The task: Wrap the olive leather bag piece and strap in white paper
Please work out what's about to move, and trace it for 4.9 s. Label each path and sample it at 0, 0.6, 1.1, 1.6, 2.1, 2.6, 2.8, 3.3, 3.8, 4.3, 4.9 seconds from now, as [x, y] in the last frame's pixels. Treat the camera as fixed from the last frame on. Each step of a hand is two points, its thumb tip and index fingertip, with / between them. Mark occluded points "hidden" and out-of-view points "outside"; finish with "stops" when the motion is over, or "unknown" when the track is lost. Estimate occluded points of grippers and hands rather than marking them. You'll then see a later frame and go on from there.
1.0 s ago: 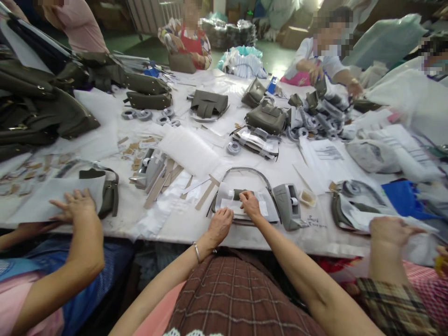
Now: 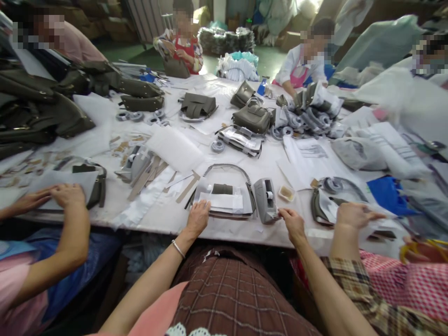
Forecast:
coiled strap wrapped in white paper: [218, 146] [218, 146] [218, 146] [218, 146] [218, 146] [218, 146] [218, 146] [218, 146] [218, 146] [217, 144] [220, 177]
tan adhesive cardboard strip: hidden hidden hidden hidden hidden hidden hidden [182, 186] [206, 187] [230, 200] [236, 200]
left hand: [205, 212]/[211, 203] [205, 212]/[211, 202] [206, 211]/[211, 202] [206, 211]/[210, 201] [209, 214]/[211, 205] [195, 205]/[196, 206] [186, 193]/[184, 190] [183, 195]/[182, 192] [197, 187]/[197, 195] [219, 147]/[218, 146] [216, 177]/[218, 175]
right hand: [279, 209]/[278, 212] [249, 221]/[250, 226] [208, 199]/[210, 197] [207, 196]/[205, 189] [211, 197]/[212, 188] [206, 207]/[207, 195] [207, 206]/[207, 194] [207, 206]/[208, 194] [199, 185]/[200, 190] [230, 196]/[231, 201] [236, 195]/[237, 199]

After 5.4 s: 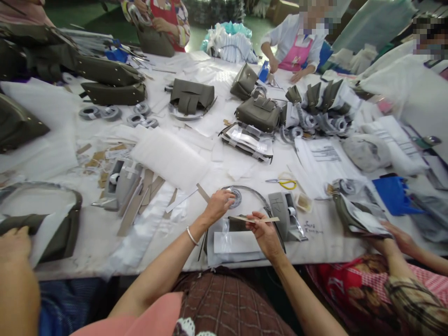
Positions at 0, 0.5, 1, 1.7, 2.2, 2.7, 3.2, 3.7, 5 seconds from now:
tan adhesive cardboard strip: [256, 220] [238, 218] [221, 231] [222, 248] [217, 240] [217, 238] [215, 233] [227, 222] [254, 204]
left hand: [234, 203]/[237, 199] [225, 228]/[230, 221] [219, 224]/[219, 230] [221, 243]/[227, 239] [220, 231]/[223, 226] [219, 226]/[223, 221] [209, 215]/[222, 221] [199, 203]/[192, 186] [229, 195]/[229, 189]
right hand: [255, 220]/[255, 215] [229, 220]/[231, 209] [221, 232]/[217, 223] [217, 251]/[213, 245] [221, 244]/[224, 244] [223, 236]/[220, 238] [218, 232]/[221, 238] [246, 220]/[249, 225] [245, 201]/[245, 202]

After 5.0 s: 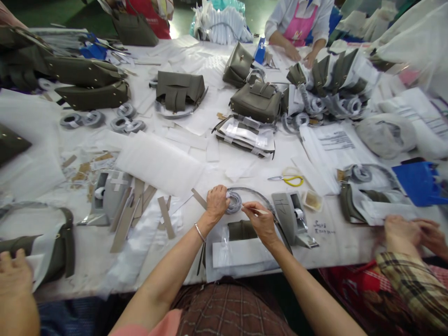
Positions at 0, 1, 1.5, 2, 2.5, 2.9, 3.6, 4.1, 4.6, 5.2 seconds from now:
tan adhesive cardboard strip: [253, 211] [241, 212] [238, 202] [236, 204] [229, 188] [233, 192] [232, 200] hidden hidden hidden
left hand: [227, 198]/[226, 192] [231, 197]/[232, 192] [225, 183]/[225, 190] [232, 190]/[227, 194] [226, 186]/[227, 191] [230, 193]/[229, 199] [233, 207]/[230, 205] [231, 201]/[228, 199] [230, 200]/[227, 197] [224, 193]/[222, 193]
right hand: [243, 208]/[243, 208] [236, 203]/[234, 204] [237, 198]/[232, 193] [236, 199]/[227, 194] [230, 193]/[231, 197] [231, 197]/[236, 194] [236, 200]/[233, 203] [234, 201]/[228, 198] [240, 212]/[238, 194] [312, 237]/[308, 236]

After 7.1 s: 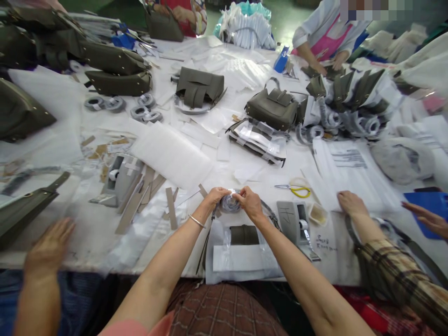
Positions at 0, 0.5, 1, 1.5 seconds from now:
tan cardboard strip: [171, 208] [171, 208] [165, 198] [165, 196]
left hand: [233, 192]/[228, 195] [232, 196]/[232, 196] [180, 206]/[182, 204] [186, 201]/[187, 199]
right hand: [234, 194]/[238, 194] [235, 194]/[233, 193] [237, 196]/[232, 187] [230, 234]/[227, 223]

